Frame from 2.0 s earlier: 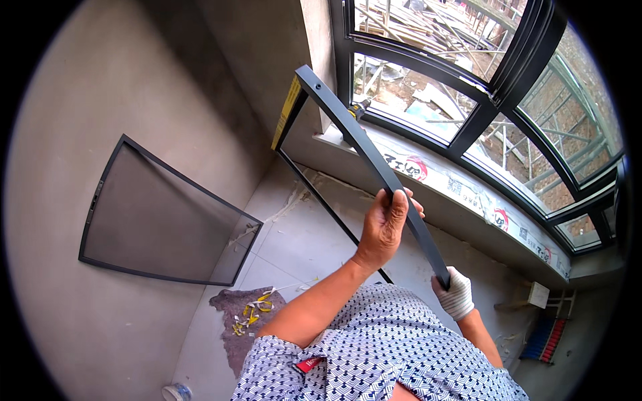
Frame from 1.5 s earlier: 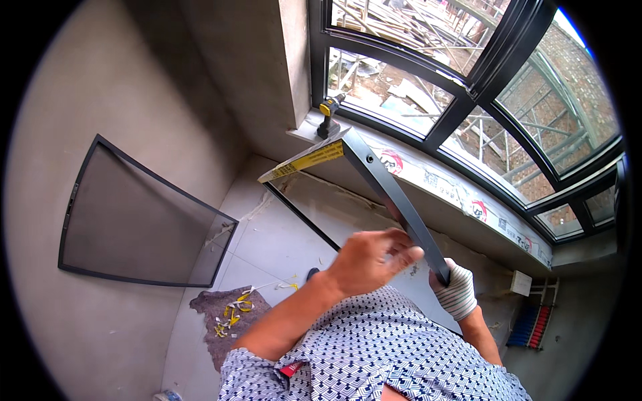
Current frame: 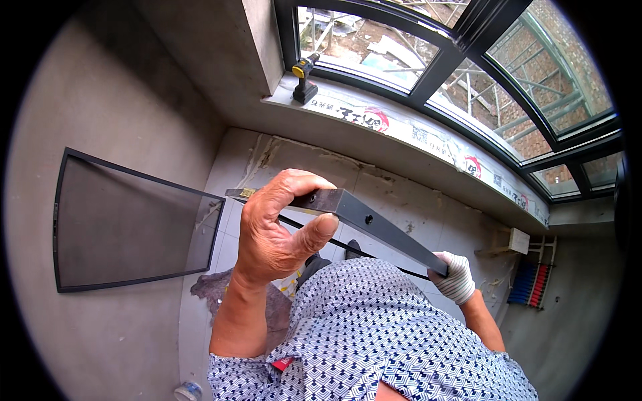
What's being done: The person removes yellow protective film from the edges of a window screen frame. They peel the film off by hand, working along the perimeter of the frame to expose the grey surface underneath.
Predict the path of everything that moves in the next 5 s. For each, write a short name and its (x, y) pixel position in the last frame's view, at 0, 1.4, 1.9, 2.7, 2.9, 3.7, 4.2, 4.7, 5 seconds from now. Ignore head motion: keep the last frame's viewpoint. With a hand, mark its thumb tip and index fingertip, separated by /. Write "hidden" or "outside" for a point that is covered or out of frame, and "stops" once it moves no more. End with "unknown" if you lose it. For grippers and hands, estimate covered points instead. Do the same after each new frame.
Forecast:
dark grey window screen frame: (346, 223) (347, 213) (353, 224) (368, 242) (370, 241) (355, 206) (372, 205) (399, 205) (397, 216)
long yellow protective film strip: hidden hidden hidden (286, 207) (290, 205) (355, 217) (383, 203) (305, 202) (263, 226)
yellow handwritten tape label: (247, 192) (258, 177) (258, 185) hidden hidden (292, 165) (305, 166) (351, 156) (353, 179)
left hand: (348, 227)/(329, 191) (317, 214)/(309, 210) (319, 219)/(314, 221) (296, 247)/(290, 252) (298, 250)/(292, 256) (341, 238)/(337, 240) (374, 234)/(370, 233) (265, 252)/(262, 249) (219, 274)/(216, 275)
right hand: (430, 270)/(429, 257) (422, 268)/(422, 256) (419, 269)/(419, 257) (409, 280)/(409, 264) (404, 281)/(404, 262) (388, 225)/(398, 203) (423, 212)/(436, 203) (483, 199)/(490, 193) (506, 196)/(506, 205)

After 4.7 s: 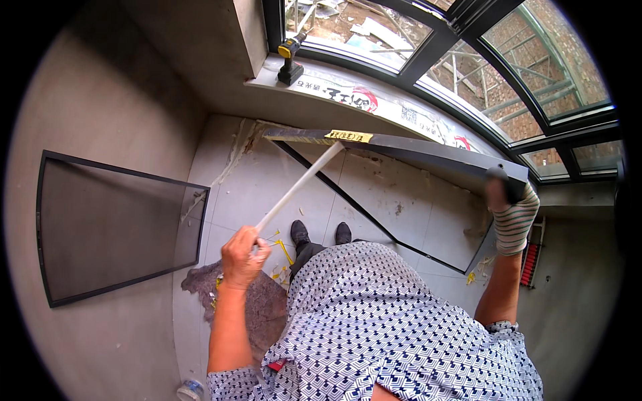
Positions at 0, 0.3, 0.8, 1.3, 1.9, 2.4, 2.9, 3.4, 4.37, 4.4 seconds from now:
dark grey window screen frame: (401, 185) (399, 198) (403, 201) (403, 205) (420, 192) (407, 199) (393, 197) (392, 197) (385, 208) (385, 208)
long yellow protective film strip: (299, 186) (253, 214) (215, 241) (197, 280) (217, 325) (203, 269) (192, 260) (212, 251) hidden hidden
yellow handwritten tape label: (349, 135) (351, 160) (368, 166) (368, 185) (367, 156) (350, 165) (354, 162) (346, 167) (312, 193) (312, 193)
left hand: (259, 242)/(256, 239) (210, 268)/(208, 270) (182, 312)/(177, 311) (189, 358)/(185, 358) (197, 329)/(199, 334) (183, 294)/(184, 291) (174, 270)/(177, 267) (181, 258)/(183, 255) (275, 195)/(268, 191) (277, 194)/(269, 190)
right hand: (488, 180)/(494, 174) (510, 177)/(509, 186) (543, 179)/(533, 185) (559, 181)/(547, 176) (567, 191)/(552, 186) (558, 198)/(543, 196) (545, 194)/(535, 182) (542, 194)/(527, 185) (509, 215)/(514, 209) (508, 216)/(514, 211)

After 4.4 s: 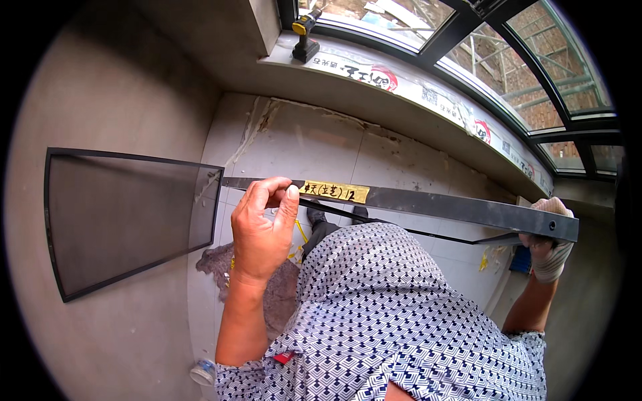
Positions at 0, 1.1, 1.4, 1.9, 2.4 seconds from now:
dark grey window screen frame: (411, 211) (399, 235) (400, 236) (397, 243) (391, 216)
yellow handwritten tape label: (334, 190) (312, 220) (310, 222) (292, 246) (188, 241)
left hand: (296, 190)/(287, 184) (290, 211)/(285, 217) (292, 216)/(290, 220) (261, 259)/(268, 255) (172, 265)/(175, 259)
right hand: (532, 228)/(537, 219) (503, 261)/(513, 240) (493, 262)/(508, 239) (483, 272)/(502, 241) (495, 248)/(511, 223)

